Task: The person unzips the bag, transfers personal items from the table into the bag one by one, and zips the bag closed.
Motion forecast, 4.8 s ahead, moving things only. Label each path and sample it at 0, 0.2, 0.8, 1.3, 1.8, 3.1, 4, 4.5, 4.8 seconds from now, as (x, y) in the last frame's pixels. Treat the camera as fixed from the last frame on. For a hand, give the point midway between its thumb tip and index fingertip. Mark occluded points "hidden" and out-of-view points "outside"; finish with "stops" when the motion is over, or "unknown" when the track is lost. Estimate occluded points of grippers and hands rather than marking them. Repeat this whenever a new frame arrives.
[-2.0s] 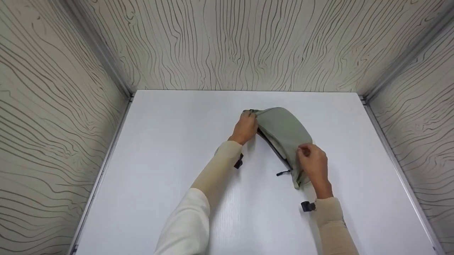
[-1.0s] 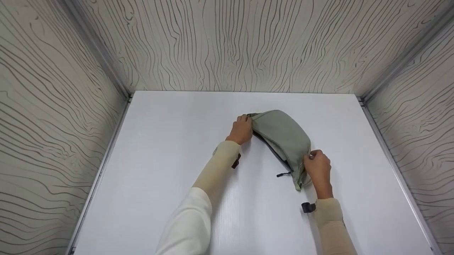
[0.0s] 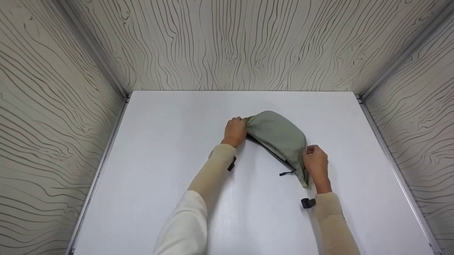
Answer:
gray-green waist bag: (277, 136) (277, 136) (268, 135) (258, 133) (248, 131) (239, 131) stops
left hand: (250, 132) (248, 133) (239, 136) (231, 138) (221, 140) (213, 145) (232, 141) (257, 149) (266, 153)
right hand: (311, 156) (310, 155) (304, 149) (294, 144) (285, 138) (275, 133) (279, 138) (283, 144) (286, 146)

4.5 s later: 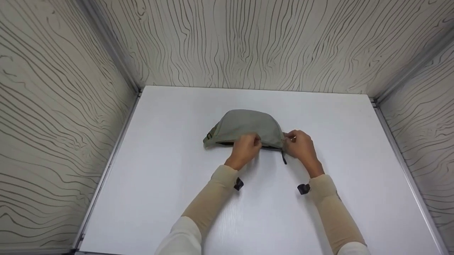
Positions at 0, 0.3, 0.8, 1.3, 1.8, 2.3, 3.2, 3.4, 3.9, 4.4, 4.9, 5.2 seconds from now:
left hand: (265, 148) (274, 153) (278, 159) (281, 160) (280, 159) (283, 158) (284, 159) (284, 159) (284, 157) (283, 157) (283, 157) (283, 160)

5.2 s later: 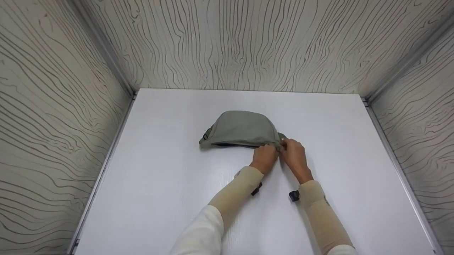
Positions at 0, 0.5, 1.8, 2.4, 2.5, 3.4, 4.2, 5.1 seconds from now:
left hand: (278, 160) (272, 157) (266, 158) (261, 156) (261, 156) (258, 157) (253, 156) (249, 155)

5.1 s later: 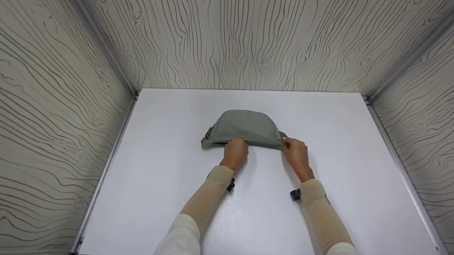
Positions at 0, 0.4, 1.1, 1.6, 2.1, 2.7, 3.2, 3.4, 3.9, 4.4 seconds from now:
left hand: (251, 154) (250, 154) (249, 154) (249, 154) (246, 154) (241, 154) (234, 154) (234, 154) (232, 154) (230, 153)

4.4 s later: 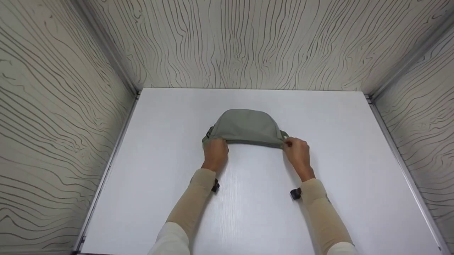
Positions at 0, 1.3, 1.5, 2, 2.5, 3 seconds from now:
left hand: (231, 152) (225, 152) (224, 152) (222, 152) (220, 152) (218, 151)

